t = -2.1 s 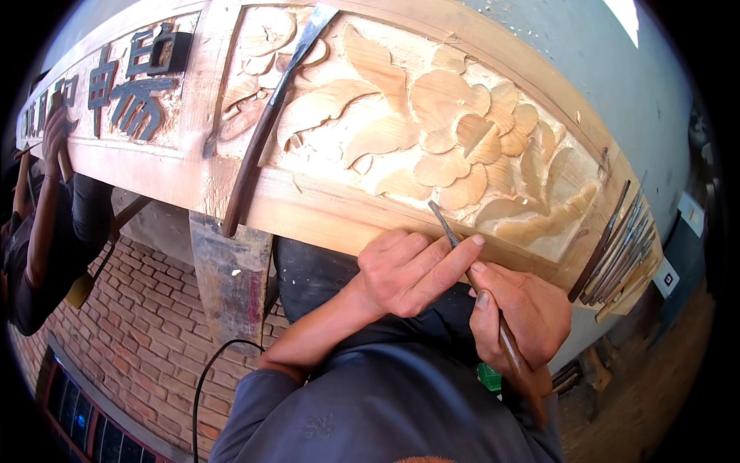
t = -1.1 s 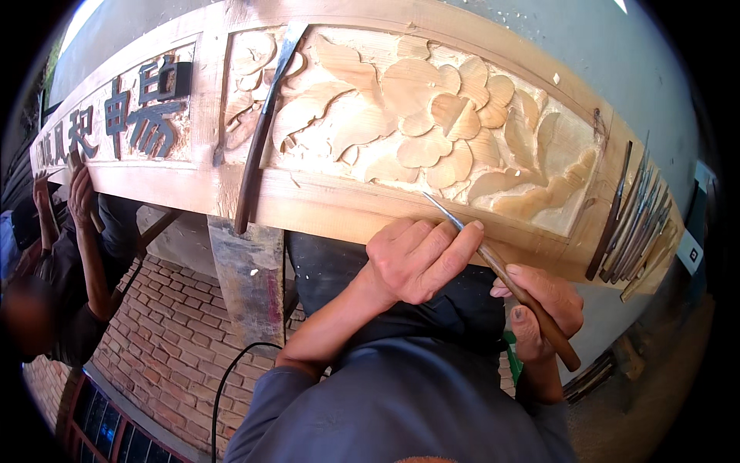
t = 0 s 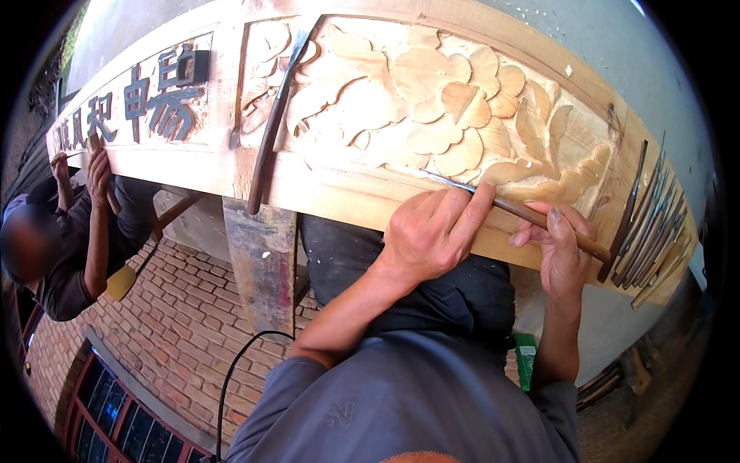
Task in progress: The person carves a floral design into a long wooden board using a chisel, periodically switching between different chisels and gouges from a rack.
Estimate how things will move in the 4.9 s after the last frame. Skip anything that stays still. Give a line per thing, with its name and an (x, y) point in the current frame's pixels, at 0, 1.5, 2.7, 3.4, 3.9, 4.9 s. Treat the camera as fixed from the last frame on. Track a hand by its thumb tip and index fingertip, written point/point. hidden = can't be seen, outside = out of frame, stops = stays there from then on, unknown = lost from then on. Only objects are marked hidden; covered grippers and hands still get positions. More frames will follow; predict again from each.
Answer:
narrow chisel with brown wooden handle: (517, 211) (511, 239) (515, 209) (524, 225) (521, 216) (509, 213)
left hand: (468, 212)/(484, 176) (471, 229)/(486, 199) (468, 217)/(485, 180) (465, 227)/(487, 188) (463, 223)/(491, 184) (467, 227)/(481, 185)
right hand: (555, 208)/(525, 203) (545, 249)/(518, 234) (556, 213)/(528, 204) (560, 241)/(537, 224) (563, 221)/(533, 213) (548, 220)/(520, 212)

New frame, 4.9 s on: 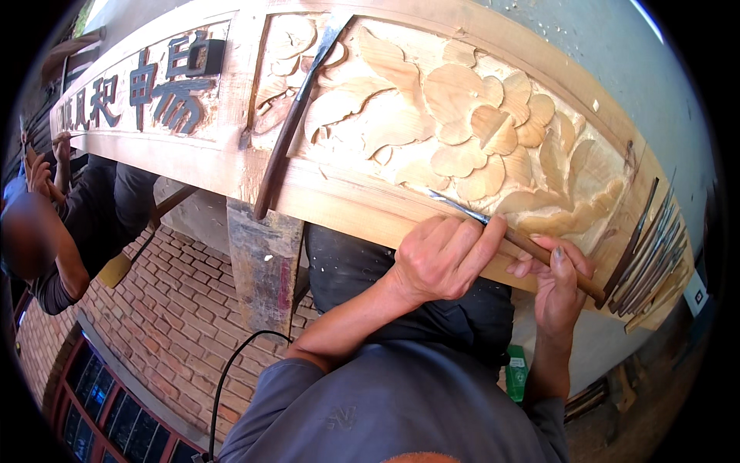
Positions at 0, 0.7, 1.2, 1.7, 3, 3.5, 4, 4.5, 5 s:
narrow chisel with brown wooden handle: (520, 240) (506, 256) (508, 253) (502, 257) (492, 285) (481, 286) (458, 296) (472, 269) (473, 260)
left hand: (478, 250)/(497, 212) (464, 224)/(471, 198) (456, 238)/(469, 195) (456, 220)/(461, 197) (454, 225)/(460, 201) (444, 223)/(445, 197) (450, 226)/(448, 206) (459, 226)/(457, 192) (458, 223)/(454, 188)
right hand: (556, 249)/(529, 239) (529, 284)/(521, 252) (533, 286)/(523, 250) (519, 289)/(506, 251) (492, 302)/(480, 267) (459, 291)/(451, 261) (393, 408)/(454, 322) outside/(491, 382) (578, 461)/(500, 381)

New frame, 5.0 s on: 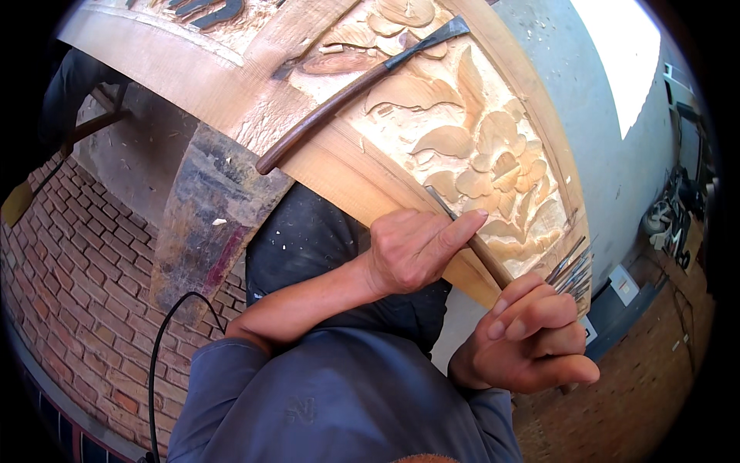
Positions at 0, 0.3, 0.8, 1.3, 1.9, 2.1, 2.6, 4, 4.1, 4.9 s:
narrow chisel with brown wooden handle: (495, 267) (490, 262) (513, 257) (498, 302) (496, 284) (483, 278) (477, 265) (464, 276) (465, 275) (498, 280)
left hand: (453, 233)/(480, 207) (448, 229)/(473, 203) (463, 214)/(470, 201) (467, 255)/(483, 237) (457, 241)/(476, 231) (454, 237)/(474, 229) (444, 238)/(469, 223) (436, 236)/(461, 234) (437, 235)/(462, 233) (451, 234)/(477, 216)
right hand: (587, 390)/(527, 353) (589, 396)/(520, 344) (602, 299)/(493, 279) (540, 429)/(501, 366) (548, 326)/(508, 294) (499, 298)/(492, 266) (483, 281)/(481, 255) (472, 292)/(469, 267) (470, 291)/(470, 266) (534, 316)/(516, 279)

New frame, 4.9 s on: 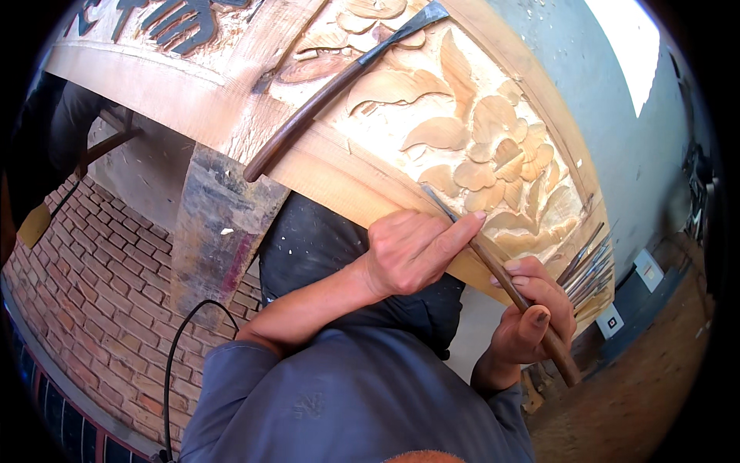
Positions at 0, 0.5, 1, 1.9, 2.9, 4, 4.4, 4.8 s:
narrow chisel with brown wooden handle: (503, 278) (503, 267) (408, 252) (499, 289) (536, 292) (439, 273) (288, 35) (317, 41)
left hand: (456, 229)/(478, 210) (458, 225)/(479, 203) (448, 209)/(444, 188) (468, 268)/(485, 252) (471, 310)/(464, 261) (454, 213)/(466, 208) (331, 6)/(314, 8) (345, 33)/(332, 23)
right hand: (538, 317)/(522, 275) (545, 299)/(529, 264) (396, 208)/(410, 217) (513, 343)/(501, 318) (568, 353)/(544, 326) (429, 275)/(419, 259) (482, 188)/(501, 165) (483, 185)/(499, 162)

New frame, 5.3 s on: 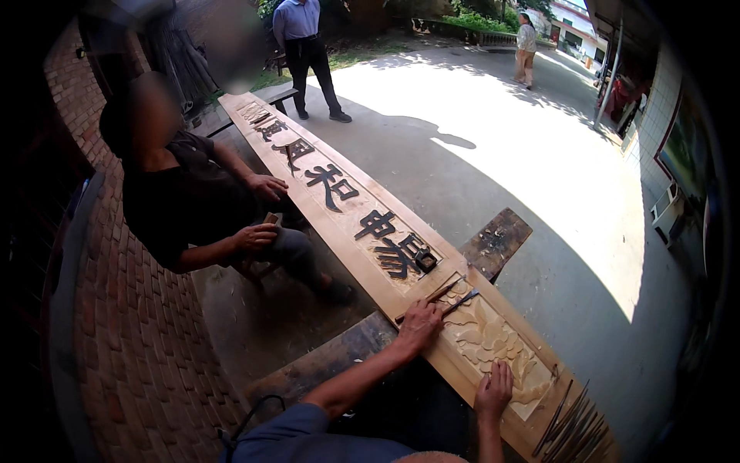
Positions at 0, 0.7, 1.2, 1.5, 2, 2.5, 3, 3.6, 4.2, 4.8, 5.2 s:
wide flat chisel with dark handle: (444, 313) (436, 331) (428, 349) (424, 345) (428, 344) (430, 339) (433, 339) (431, 346) (421, 353) (427, 354) (430, 401)
left hand: (442, 321)/(437, 315) (452, 378)/(465, 370) (430, 377)/(424, 356) (423, 381)/(418, 370) (425, 375)/(418, 366) (428, 373)/(415, 360) (430, 378)/(417, 360) (440, 386)/(417, 365) (422, 397)/(407, 373) (430, 410)/(414, 384) (441, 450)/(438, 422)
right hand: (487, 379)/(495, 364) (458, 383)/(470, 363) (430, 359)/(440, 341) (429, 354)/(435, 330) (430, 344)/(435, 334) (428, 340)/(442, 327) (431, 340)/(445, 328) (430, 347)/(444, 336) (423, 354)/(438, 341) (436, 356)/(449, 345) (437, 401)/(446, 392)

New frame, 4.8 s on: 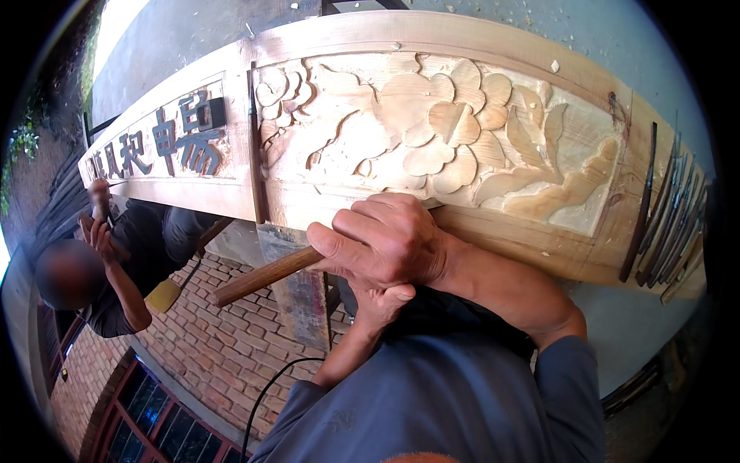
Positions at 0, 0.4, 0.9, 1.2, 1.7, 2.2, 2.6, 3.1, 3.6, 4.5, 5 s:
narrow chisel with brown wooden handle: (254, 141) (254, 141) (254, 141) (254, 141) (254, 141) (254, 141) (254, 141) (249, 154) (172, 197) (520, 325) (529, 386)
wide flat chisel with dark handle: (320, 251) (387, 308) (477, 285) (539, 251) (598, 199) (593, 197) (613, 189) (616, 228) stops
left hand: (401, 309)/(376, 245) (459, 342)/(444, 283) (460, 273)/(459, 264) (454, 262)/(454, 255) (449, 252)/(447, 252) (445, 243)/(439, 252) (404, 240)/(397, 239) (256, 175)/(246, 178) (177, 210)/(168, 212) (487, 364)/(482, 361) (471, 334)/(458, 339)
right hand: (323, 260)/(321, 233) (391, 308)/(392, 293) (484, 271)/(494, 261) (545, 240)/(555, 228) (594, 199)/(609, 185) (595, 197)/(605, 183) (612, 196)/(622, 184) (546, 233)/(549, 223) (536, 226)/(540, 215) (521, 279)/(539, 280) (487, 410)/(496, 331)

